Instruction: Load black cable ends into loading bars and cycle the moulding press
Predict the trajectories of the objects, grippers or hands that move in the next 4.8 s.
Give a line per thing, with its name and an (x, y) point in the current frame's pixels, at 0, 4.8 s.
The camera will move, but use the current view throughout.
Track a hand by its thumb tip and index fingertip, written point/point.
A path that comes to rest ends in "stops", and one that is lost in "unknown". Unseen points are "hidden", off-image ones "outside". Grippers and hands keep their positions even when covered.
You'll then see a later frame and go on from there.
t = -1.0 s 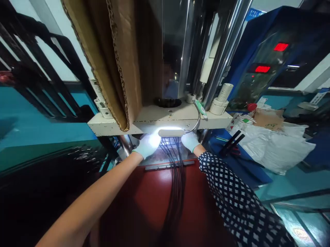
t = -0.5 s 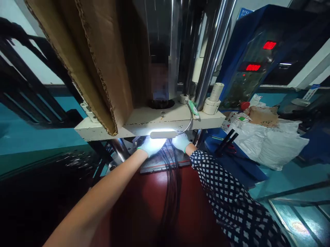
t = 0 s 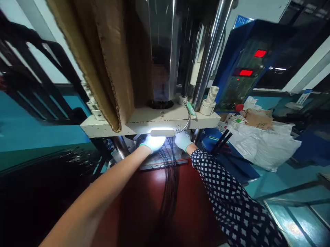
bunch of black cables: (171, 184) outside

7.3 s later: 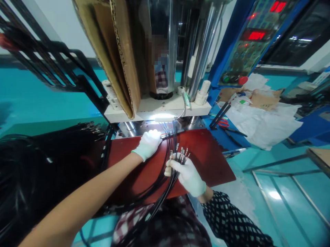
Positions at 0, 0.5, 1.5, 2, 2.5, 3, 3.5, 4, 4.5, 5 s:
dark metal loading bar: (164, 137) (140, 149) (151, 147) (145, 147) (146, 148) (147, 151) (145, 149) (145, 152) stops
bunch of black cables: (167, 192) (163, 195) (158, 200) (157, 194) (159, 193) (156, 198) (155, 196) (155, 195) (155, 197) (155, 197)
left hand: (161, 139)/(158, 139) (137, 147)/(138, 158) (154, 150)/(152, 160) (148, 149)/(149, 160) (150, 151)/(150, 162) (151, 152)/(151, 162) (148, 152)/(147, 163) (148, 154)/(149, 166) (149, 155)/(147, 165) (151, 157)/(148, 166)
right hand: (170, 161)/(171, 158) (162, 157)/(163, 161) (150, 170)/(152, 179) (165, 156)/(159, 162) (168, 152)/(159, 161) (149, 168)/(156, 180) (155, 166)/(157, 166) (160, 156)/(153, 165) (151, 167)/(156, 169) (150, 168)/(153, 170)

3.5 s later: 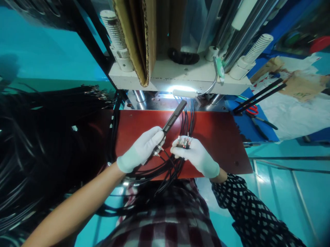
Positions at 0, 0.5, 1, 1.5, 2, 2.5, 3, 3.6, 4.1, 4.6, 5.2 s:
dark metal loading bar: (166, 130) (167, 134) (168, 134) (169, 134) (163, 133) (167, 139) (166, 138) (168, 138) (156, 137) (160, 141) (164, 143)
bunch of black cables: (170, 180) (171, 181) (171, 182) (171, 182) (171, 181) (171, 181) (170, 183) (171, 183) (165, 187) (168, 184) (169, 183)
left hand: (164, 132)/(161, 143) (164, 134)/(164, 147) (166, 136)/(162, 146) (168, 138)/(163, 147) (160, 135)/(160, 144) (164, 139)/(163, 148) (163, 138)/(162, 149) (168, 141)/(162, 148) (150, 139)/(153, 148) (157, 142)/(157, 150) (161, 144)/(159, 152)
right hand: (171, 148)/(172, 148) (180, 139)/(169, 147) (166, 148)/(172, 152) (165, 150)/(168, 151) (175, 145)/(171, 141) (168, 150)/(170, 153) (170, 145)/(169, 145) (167, 145)/(171, 155) (180, 145)/(176, 142) (176, 150)/(170, 149) (168, 143)/(167, 145)

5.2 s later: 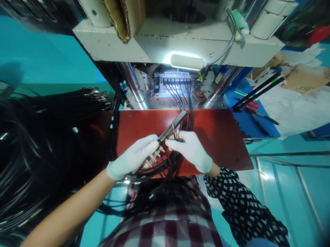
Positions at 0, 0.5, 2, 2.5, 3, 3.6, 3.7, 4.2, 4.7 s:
dark metal loading bar: (160, 140) (158, 134) (154, 137) (157, 141) (157, 138) (155, 140) (156, 140) stops
left hand: (159, 143)/(158, 150) (157, 140)/(154, 147) (150, 142)/(151, 149) (155, 146)/(150, 154) (156, 143)/(153, 151) (150, 148)/(149, 155) (153, 145)/(150, 154) (157, 145)/(152, 153) (157, 144)/(155, 154)
right hand: (166, 141)/(165, 143) (176, 134)/(179, 129) (176, 139)/(177, 136) (172, 136)/(174, 145) (193, 129)/(188, 127) (200, 126)/(193, 129) (186, 132)/(183, 136) (175, 133)/(178, 139) (181, 134)/(181, 138)

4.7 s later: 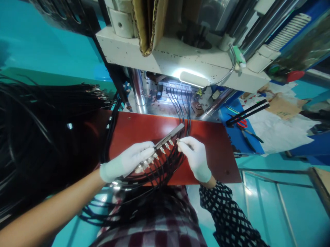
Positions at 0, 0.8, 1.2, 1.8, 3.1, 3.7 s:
bunch of black cables: (160, 185) (159, 186) (159, 187) (156, 187) (151, 193) (150, 192)
right hand: (179, 142)/(178, 146) (176, 143)/(175, 142) (179, 143)/(178, 147) (173, 148)/(174, 146) (160, 155)/(161, 154) (160, 154)/(160, 156)

